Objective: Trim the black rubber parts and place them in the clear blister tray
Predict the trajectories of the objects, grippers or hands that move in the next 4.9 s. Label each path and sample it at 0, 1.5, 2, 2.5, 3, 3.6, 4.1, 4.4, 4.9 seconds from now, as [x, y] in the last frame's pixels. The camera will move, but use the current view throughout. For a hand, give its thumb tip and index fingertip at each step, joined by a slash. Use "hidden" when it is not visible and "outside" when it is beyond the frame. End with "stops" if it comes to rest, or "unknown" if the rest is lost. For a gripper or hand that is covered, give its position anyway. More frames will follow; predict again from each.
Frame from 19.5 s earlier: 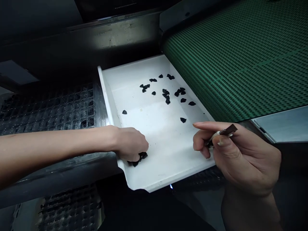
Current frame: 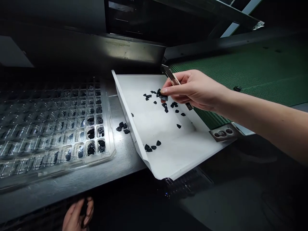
utility knife: [177, 87] [149, 138] [156, 137] [159, 135] [159, 134] [160, 133] [161, 138] [159, 138] [148, 138]
handful of black rubber parts: [84, 212] [124, 158] [131, 152] [128, 153] [127, 151] [126, 150] [127, 151] [127, 151] [123, 153]
black rubber part: [163, 97] [133, 145] [142, 145] [143, 145] [142, 143] [142, 143] [142, 145] [141, 145] [137, 149]
left hand: [91, 195]/[90, 208] [136, 151]/[136, 148] [140, 144]/[140, 144] [139, 144]/[138, 144] [139, 142]/[137, 144] [139, 142]/[136, 145] [138, 142]/[136, 144] [138, 144]/[137, 145] [134, 144]/[133, 147]
right hand: [158, 94]/[165, 92] [129, 156]/[138, 148] [142, 152]/[141, 141] [144, 151]/[140, 140] [145, 149]/[139, 136] [143, 150]/[139, 135] [141, 153]/[140, 141] [140, 155]/[141, 143] [131, 158]/[139, 146]

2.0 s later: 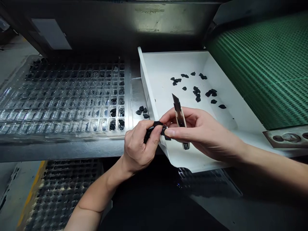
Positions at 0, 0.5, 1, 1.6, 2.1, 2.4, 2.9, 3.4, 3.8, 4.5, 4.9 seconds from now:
utility knife: [180, 121] [186, 120] [185, 119] [187, 118] [188, 123] [185, 123] [171, 121] [161, 110] [157, 109] [183, 107] [166, 136]
handful of black rubber parts: [149, 133] [146, 133] [145, 131] [144, 131] [145, 132] [144, 132] [141, 133] [125, 149] [123, 143] [131, 152] [140, 150]
black rubber part: [162, 128] [163, 129] [162, 127] [162, 127] [162, 129] [161, 129] [156, 132] [148, 122] [145, 121] [143, 126] [143, 126]
black rubber part: hidden hidden hidden hidden hidden hidden hidden [132, 134] [133, 136] [138, 137] [151, 139]
left hand: [160, 127]/[160, 127] [159, 126]/[158, 126] [158, 125]/[156, 127] [159, 124]/[155, 128] [158, 125]/[154, 128] [158, 127]/[156, 128] [153, 126]/[151, 130] [130, 131]/[136, 140] [131, 133]/[134, 142] [138, 135]/[138, 143] [150, 134]/[147, 140]
right hand: [162, 134]/[161, 124] [164, 133]/[160, 124] [165, 132]/[160, 119] [163, 132]/[160, 118] [161, 135]/[160, 123] [158, 137]/[161, 126] [149, 137]/[158, 129] [142, 127]/[151, 120] [143, 124]/[146, 119] [162, 109]/[158, 107] [153, 145]/[144, 137]

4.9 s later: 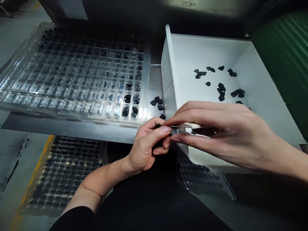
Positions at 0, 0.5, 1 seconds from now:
utility knife: [197, 130] [217, 110] [195, 124]
handful of black rubber parts: [158, 141] [155, 128] [154, 125]
black rubber part: [174, 131] [183, 117] [172, 123]
left hand: [174, 126]/[166, 132] [146, 105]/[157, 110] [140, 101]/[158, 98]
right hand: [177, 137]/[167, 127] [181, 123]/[182, 113] [176, 128]/[168, 122]

